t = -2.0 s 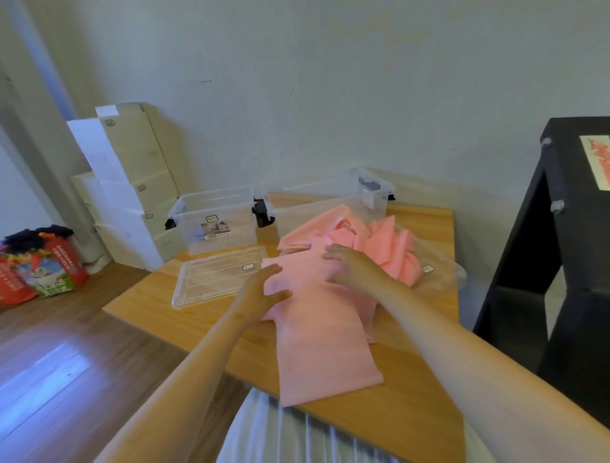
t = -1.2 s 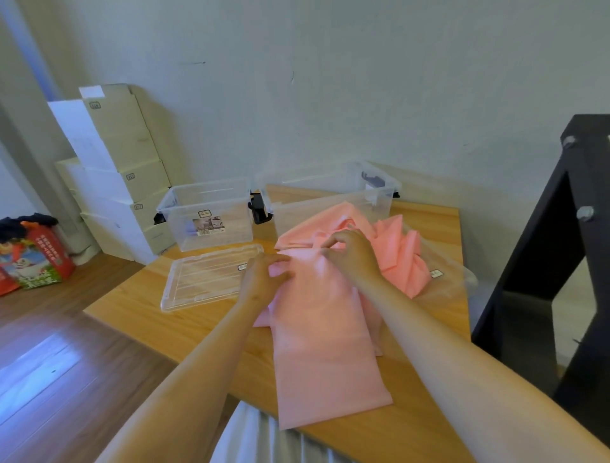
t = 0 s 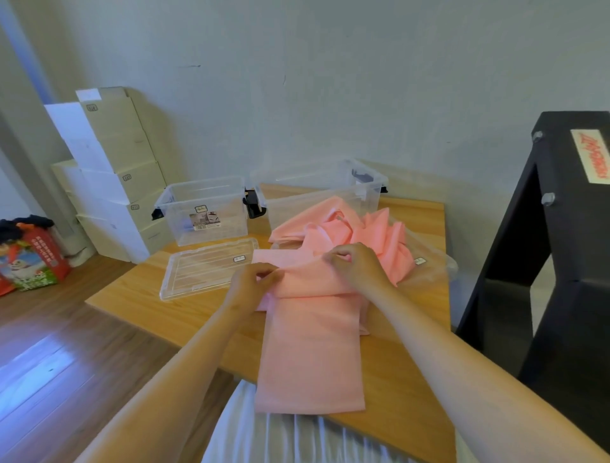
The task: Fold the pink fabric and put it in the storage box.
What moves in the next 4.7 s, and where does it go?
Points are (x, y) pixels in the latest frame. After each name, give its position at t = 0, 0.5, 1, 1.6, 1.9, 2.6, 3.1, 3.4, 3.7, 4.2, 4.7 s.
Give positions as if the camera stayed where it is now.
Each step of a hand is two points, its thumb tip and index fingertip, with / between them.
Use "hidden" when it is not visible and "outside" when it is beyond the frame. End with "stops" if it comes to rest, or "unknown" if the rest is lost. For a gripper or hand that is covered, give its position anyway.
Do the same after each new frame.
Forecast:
long pink fabric strip: (311, 334) (317, 292) (322, 236) (322, 289) (327, 300) (320, 295) (319, 299) (320, 304) stops
left hand: (280, 273)/(284, 276) (276, 205)/(282, 204) (289, 148)/(289, 148) (281, 300)/(291, 293) (308, 326)/(306, 296) (294, 265)/(292, 268) (289, 274)/(290, 270) (280, 275)/(289, 276) (284, 261)/(291, 277) (300, 271)/(290, 275) (299, 281)/(296, 270)
right hand: (325, 255)/(322, 261) (331, 187)/(328, 188) (341, 148)/(343, 142) (353, 290)/(355, 281) (366, 313)/(360, 292) (351, 259)/(352, 258) (354, 267)/(356, 260) (366, 267)/(359, 268) (365, 253)/(360, 270) (354, 270)/(355, 260) (352, 267)/(354, 268)

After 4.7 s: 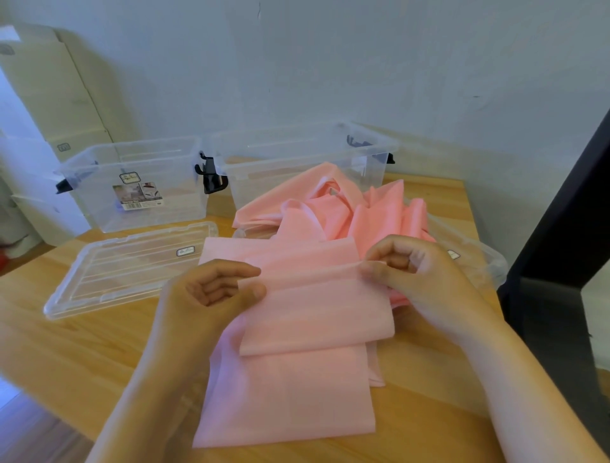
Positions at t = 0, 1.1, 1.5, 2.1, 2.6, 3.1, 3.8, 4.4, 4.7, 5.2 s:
long pink fabric strip: (304, 339) (302, 341) (301, 341) (298, 329) (301, 334) (302, 333) (300, 329) stops
left hand: (265, 294)/(261, 273) (262, 276)/(247, 288) (257, 280)/(244, 257) (238, 283)/(245, 263) (224, 280)/(245, 272) (246, 280)/(247, 262) (239, 274)/(240, 261) (242, 277)/(232, 251) (248, 276)/(246, 273) (245, 287)/(241, 266)
right hand: (358, 269)/(361, 270) (358, 270)/(355, 269) (364, 271)/(350, 263) (378, 258)/(368, 254) (383, 258)/(367, 263) (362, 272)/(358, 251) (379, 258)/(378, 256) (361, 267)/(361, 248) (366, 256)/(361, 255) (379, 252)/(370, 251)

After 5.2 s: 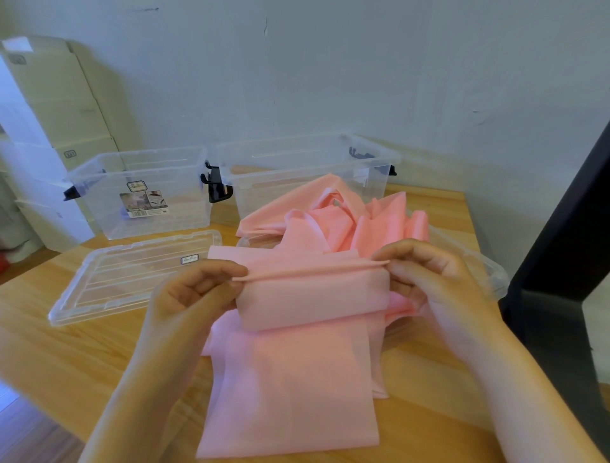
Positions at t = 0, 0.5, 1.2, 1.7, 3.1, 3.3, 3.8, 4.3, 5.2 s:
left hand: (251, 297)/(247, 276) (247, 285)/(247, 272) (250, 281)/(253, 280) (252, 278)/(255, 278) (244, 279)/(255, 275) (230, 277)/(249, 281) (258, 290)/(253, 265) (256, 282)/(256, 281) (262, 292)/(264, 282)
right hand: (382, 264)/(373, 263) (365, 276)/(362, 262) (371, 267)/(367, 264) (371, 265)/(366, 261) (375, 269)/(369, 258) (378, 269)/(371, 263) (369, 270)/(364, 255) (370, 267)/(361, 261) (369, 274)/(365, 263)

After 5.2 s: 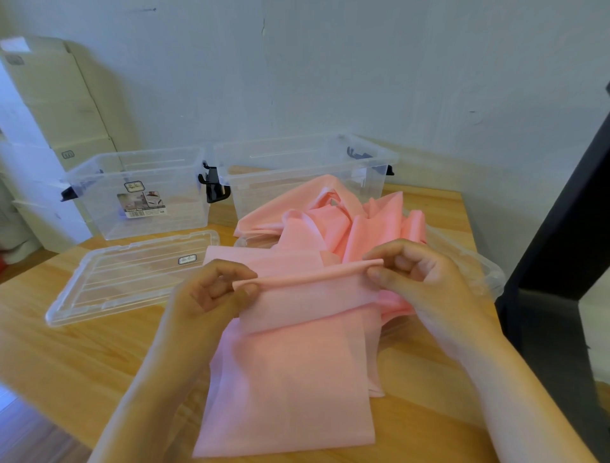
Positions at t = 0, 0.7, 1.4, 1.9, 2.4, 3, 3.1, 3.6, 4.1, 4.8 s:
left hand: (259, 291)/(261, 281) (265, 297)/(261, 274) (269, 287)/(260, 273) (263, 286)/(263, 277) (253, 284)/(262, 273) (258, 281)/(262, 274) (254, 279)/(261, 274) (265, 284)/(269, 280) (259, 282)/(271, 272) (264, 281)/(260, 267)
right hand: (366, 274)/(361, 262) (363, 277)/(357, 252) (360, 277)/(357, 258) (367, 270)/(359, 260) (373, 250)/(362, 264) (356, 286)/(355, 266) (353, 290)/(355, 268) (363, 268)/(361, 273) (366, 263)/(358, 265) (369, 261)/(363, 261)

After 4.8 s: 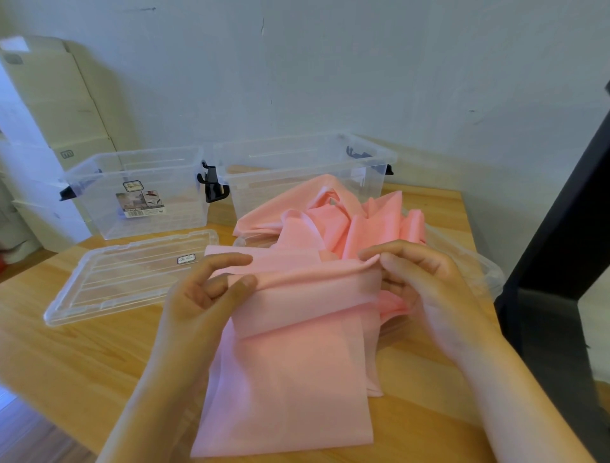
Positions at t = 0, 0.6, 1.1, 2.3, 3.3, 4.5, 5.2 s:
left hand: (262, 281)/(258, 266) (262, 281)/(264, 276) (269, 288)/(257, 274) (252, 281)/(257, 268) (260, 286)/(259, 272) (271, 296)/(270, 277) (280, 292)/(274, 278)
right hand: (367, 260)/(361, 260) (362, 270)/(358, 261) (364, 266)/(351, 262) (362, 268)/(351, 256) (360, 276)/(355, 260) (355, 282)/(349, 259) (354, 275)/(353, 265)

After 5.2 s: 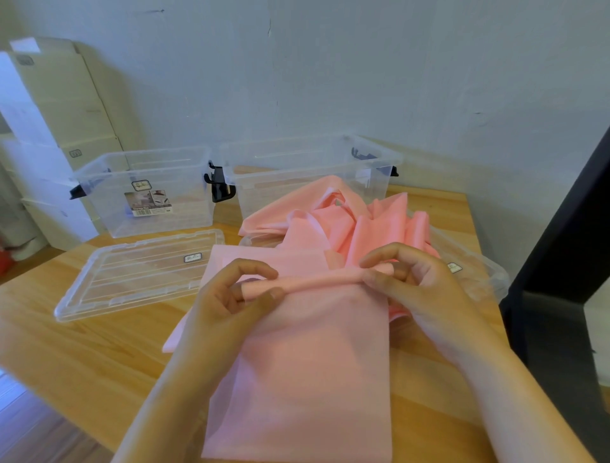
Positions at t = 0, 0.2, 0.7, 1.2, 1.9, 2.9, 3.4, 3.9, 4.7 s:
long pink fabric strip: (313, 339) (314, 334) (313, 327) (311, 327) (312, 333) (316, 337) (315, 333) (315, 332) (311, 330)
left hand: (287, 291)/(281, 278) (293, 294)/(284, 276) (282, 280)/(281, 278) (271, 278)/(272, 277) (279, 280)/(274, 282) (288, 289)/(277, 283) (285, 286)/(283, 284) (290, 284)/(285, 284) (300, 298)/(277, 282)
right hand: (360, 275)/(359, 266) (361, 274)/(367, 250) (367, 262)/(375, 251) (367, 265)/(369, 252) (347, 281)/(348, 267) (345, 296)/(350, 274) (349, 291)/(353, 275) (346, 291)/(349, 277) (344, 293)/(344, 275)

